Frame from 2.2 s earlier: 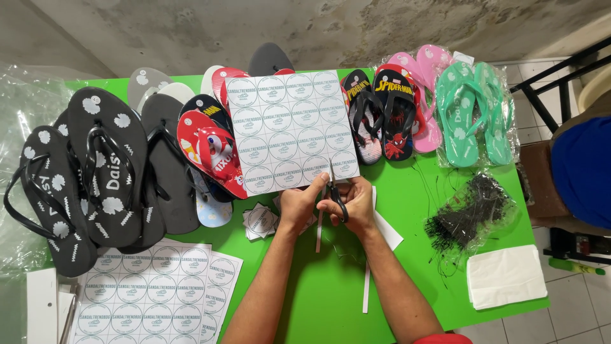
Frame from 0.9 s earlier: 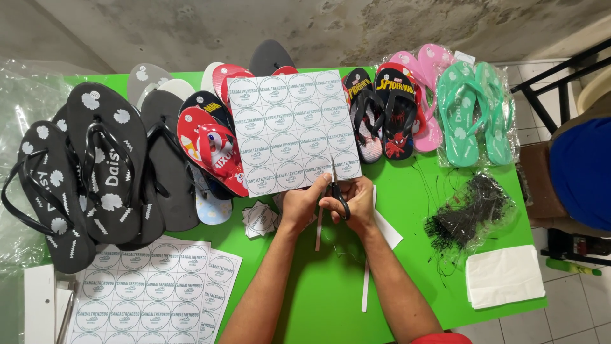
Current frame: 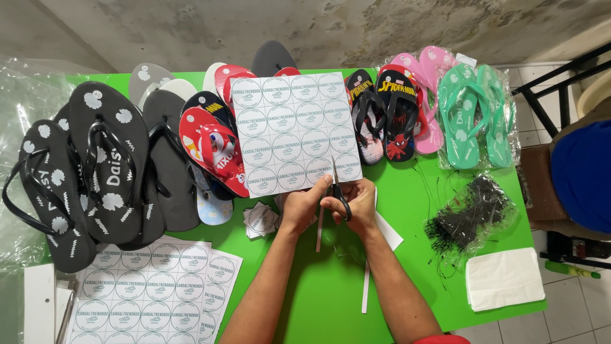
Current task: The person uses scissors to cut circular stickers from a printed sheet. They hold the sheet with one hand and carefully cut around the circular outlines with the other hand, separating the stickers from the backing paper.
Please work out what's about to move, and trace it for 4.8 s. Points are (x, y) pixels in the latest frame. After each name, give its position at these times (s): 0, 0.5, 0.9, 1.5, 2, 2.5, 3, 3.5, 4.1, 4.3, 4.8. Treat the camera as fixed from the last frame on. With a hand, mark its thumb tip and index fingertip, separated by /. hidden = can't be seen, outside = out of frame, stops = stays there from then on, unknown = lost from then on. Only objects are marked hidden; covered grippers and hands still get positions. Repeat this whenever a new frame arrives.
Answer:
printed sticker sheet: (296, 134) (296, 134) (296, 134) (295, 134) (297, 120) (297, 130) (303, 126) (320, 133) (327, 120) stops
black-handled scissors: (338, 190) (337, 190) (337, 191) (336, 191) (333, 195) (363, 182) (366, 180) (374, 176) (346, 198) (332, 204) (337, 200)
left hand: (334, 177)/(324, 188) (335, 174)/(324, 187) (335, 175)/(324, 186) (333, 179)/(323, 189) (317, 166)/(312, 159) (299, 182)/(299, 185) (300, 179)/(302, 177) (309, 173)/(309, 173) (315, 169)/(311, 168) (318, 171)/(311, 168) (321, 169)/(311, 166)
right hand: (319, 198)/(333, 189) (320, 199)/(333, 190) (319, 199)/(333, 191) (318, 198)/(331, 197) (316, 214)/(320, 178) (341, 183)/(353, 174) (344, 177)/(360, 170) (354, 173)/(369, 168) (337, 220)/(335, 199) (326, 232)/(325, 214) (325, 217)/(327, 204)

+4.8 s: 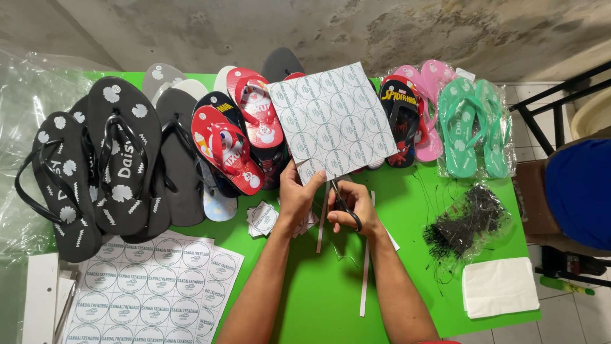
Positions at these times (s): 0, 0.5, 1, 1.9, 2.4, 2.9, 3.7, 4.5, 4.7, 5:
left hand: (326, 169)/(316, 165) (329, 178)/(317, 173) (328, 177)/(318, 173) (330, 180)/(320, 175) (329, 179)/(320, 175) (326, 179)/(320, 175) (325, 172)/(322, 180) stops

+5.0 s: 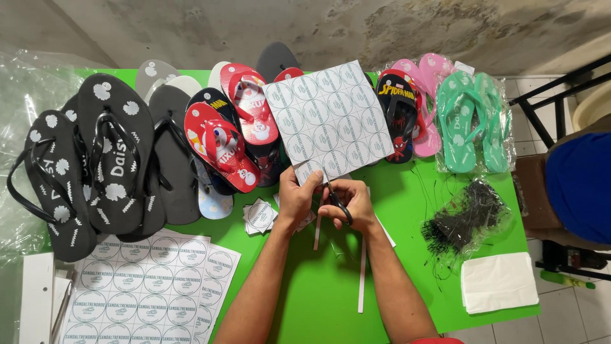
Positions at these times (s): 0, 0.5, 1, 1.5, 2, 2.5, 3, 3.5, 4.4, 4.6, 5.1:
left hand: (320, 172)/(318, 179) (324, 169)/(317, 176) (326, 172)/(318, 181) (326, 173)/(316, 181) (326, 171)/(315, 180) (326, 169)/(315, 179) (304, 161)/(306, 170) (305, 160)/(309, 167) stops
right hand: (318, 210)/(323, 197) (316, 212)/(327, 183) (316, 211)/(323, 177) (317, 213)/(322, 178) (317, 211)/(323, 181) (316, 211)/(324, 182) (316, 212)/(321, 182) (317, 211)/(321, 181) (318, 211)/(321, 183) stops

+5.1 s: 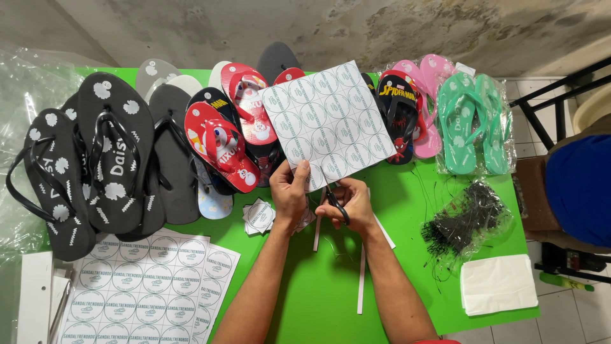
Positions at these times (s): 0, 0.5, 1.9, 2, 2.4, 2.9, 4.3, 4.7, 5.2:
right hand: (316, 211)/(321, 188) (317, 210)/(321, 186) (318, 210)/(322, 187) (318, 209)/(322, 187) (318, 210)/(322, 188) (318, 209)/(322, 188) (314, 206)/(328, 207) (313, 206)/(325, 207) (310, 219)/(320, 192)

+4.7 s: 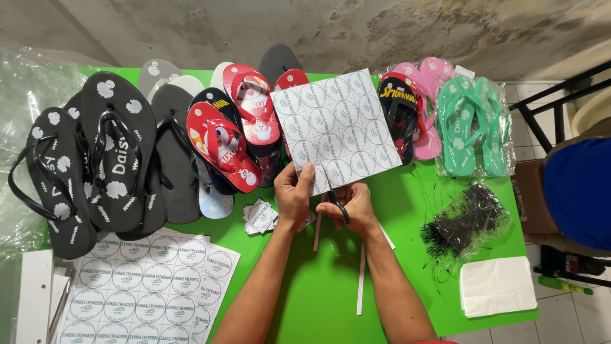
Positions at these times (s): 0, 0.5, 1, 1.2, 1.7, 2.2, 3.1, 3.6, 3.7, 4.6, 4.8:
printed sticker sheet: (336, 131) (324, 127) (321, 120) (321, 120) (303, 143) (307, 161) (287, 211) (292, 235) (286, 235) (221, 155) (214, 166)
black-handled scissors: (333, 196) (330, 204) (341, 195) (338, 189) (336, 208) (356, 226) (366, 217) (382, 230) (376, 224) (298, 228) (289, 233)
small cut-out sticker: hidden hidden (318, 171) (320, 167) (317, 191) (335, 191) hidden hidden hidden (287, 197) (287, 197)
left hand: (309, 167)/(313, 172) (306, 164)/(310, 170) (303, 165)/(306, 171) (305, 165)/(307, 174) (293, 170)/(300, 172) (310, 186)/(307, 197) (281, 286)/(275, 271) (231, 260)/(245, 228) (245, 280)/(256, 257) (229, 229)/(225, 216) (232, 233)/(226, 213)
right hand: (314, 206)/(326, 207) (311, 219)/(321, 192) (318, 194)/(333, 181) (318, 185)/(336, 174) (313, 214)/(328, 196) (341, 217)/(348, 215) (341, 219)/(361, 207) (350, 232)/(376, 219) (343, 223)/(370, 211) (280, 244)/(286, 217) (273, 251)/(276, 224)

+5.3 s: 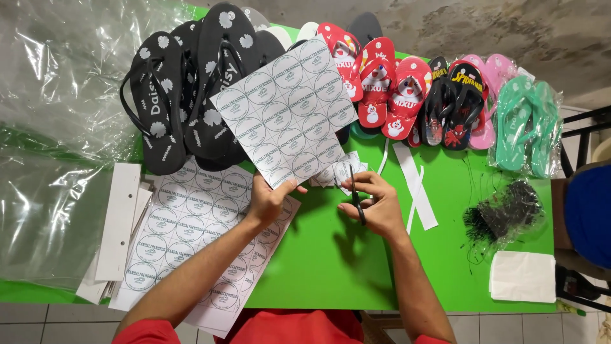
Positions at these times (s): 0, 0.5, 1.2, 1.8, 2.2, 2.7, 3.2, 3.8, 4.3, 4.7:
printed sticker sheet: (285, 113) (286, 123) (284, 118) (284, 129) stops
black-handled scissors: (355, 196) (345, 201) (343, 206) (329, 214) (320, 209) stops
left hand: (286, 192)/(287, 173) (313, 218)/(309, 175) (317, 186)/(307, 168) (317, 181)/(303, 201) (312, 201)/(310, 199) (319, 192)/(318, 205) (319, 193)/(314, 208) stops
right hand: (339, 206)/(344, 184) (326, 213)/(334, 199) (324, 222)/(331, 206) (313, 236)/(317, 217) (303, 227)/(310, 209) stops

